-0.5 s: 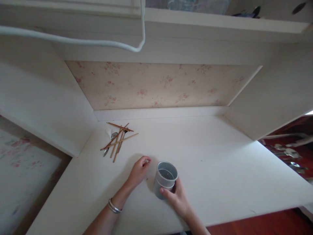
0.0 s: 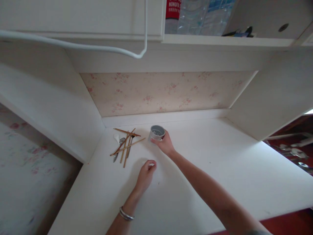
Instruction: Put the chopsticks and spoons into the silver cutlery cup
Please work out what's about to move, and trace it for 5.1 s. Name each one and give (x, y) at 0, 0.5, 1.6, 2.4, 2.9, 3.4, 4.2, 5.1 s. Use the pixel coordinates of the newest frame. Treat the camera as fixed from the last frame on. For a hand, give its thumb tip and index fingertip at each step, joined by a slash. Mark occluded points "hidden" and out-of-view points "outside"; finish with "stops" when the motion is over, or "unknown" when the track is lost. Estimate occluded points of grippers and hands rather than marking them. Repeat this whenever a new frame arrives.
silver cutlery cup: (156, 134) hidden (151, 129) stops
left hand: (157, 165)/(157, 164) (156, 166)/(157, 166) (155, 167)/(158, 170) stops

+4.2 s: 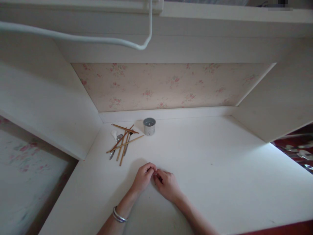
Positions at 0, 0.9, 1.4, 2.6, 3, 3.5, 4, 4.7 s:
light wooden chopstick: (131, 141) (131, 141) (131, 141) (131, 141) (131, 141) (132, 140) (125, 134) hidden
left hand: (153, 170)/(156, 172) (153, 170)/(156, 172) (153, 170)/(157, 172) (153, 170)/(157, 172) (141, 148)/(143, 146) (131, 135)/(133, 132) (128, 139)/(133, 136) (138, 131)/(134, 126)

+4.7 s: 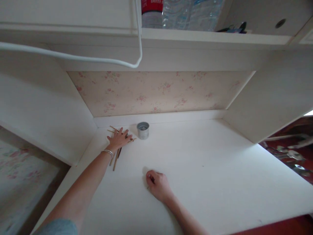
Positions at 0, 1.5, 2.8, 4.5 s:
silver cutlery cup: (143, 130) (143, 130) (165, 164) (161, 167)
wooden chopstick: (121, 132) (113, 158) (114, 158) (117, 149)
wooden chopstick: (117, 156) (102, 194) stops
long thin steel spoon: (122, 146) (111, 179) stops
left hand: (132, 135)/(128, 131) (123, 162)/(122, 155) (145, 197)/(149, 195) (119, 151)/(120, 157)
right hand: (149, 177)/(146, 179) (146, 162)/(145, 153) (169, 171)/(167, 169) (156, 175)/(164, 160)

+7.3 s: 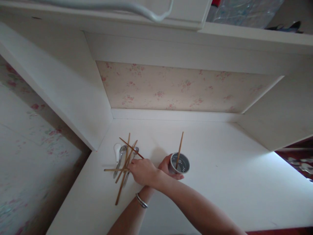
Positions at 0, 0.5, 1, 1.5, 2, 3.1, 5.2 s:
light wooden chopstick: (125, 170) (140, 177) (213, 150) (183, 149) (181, 150) (178, 150) (178, 150)
reddish wooden chopstick: (132, 148) (132, 148) (132, 148) (132, 148) (132, 148) (132, 148) (177, 143)
right hand: (134, 171)/(131, 171) (154, 180)/(142, 179) (202, 155)/(196, 153) (184, 149)/(181, 155) (182, 152)/(177, 155) (184, 166)/(185, 148) (173, 173)/(178, 156)

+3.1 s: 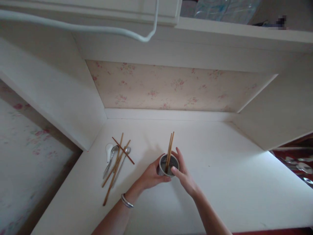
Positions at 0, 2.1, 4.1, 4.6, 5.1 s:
reddish wooden chopstick: (123, 150) (166, 143) (168, 149) (168, 149) hidden
brown wooden chopstick: (116, 163) (116, 163) (117, 164) (120, 163) (171, 141)
left hand: (173, 180)/(172, 157) (167, 140)/(167, 145) (169, 181)/(166, 157) (169, 182)/(167, 157) unknown
right hand: (171, 166)/(175, 148) (162, 173)/(168, 155) (114, 166)/(117, 164) (119, 163)/(118, 162) (167, 142)/(169, 137)

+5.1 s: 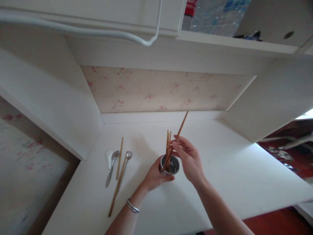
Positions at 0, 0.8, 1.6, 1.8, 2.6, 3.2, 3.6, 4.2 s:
brown wooden chopstick: (175, 142) (171, 150) stops
wooden chopstick: (116, 190) (116, 190) (116, 190) (118, 187) (117, 168) (160, 137) (164, 148) (167, 151)
right hand: (173, 143)/(173, 138) (172, 151)/(168, 152) (167, 177)/(171, 157) stops

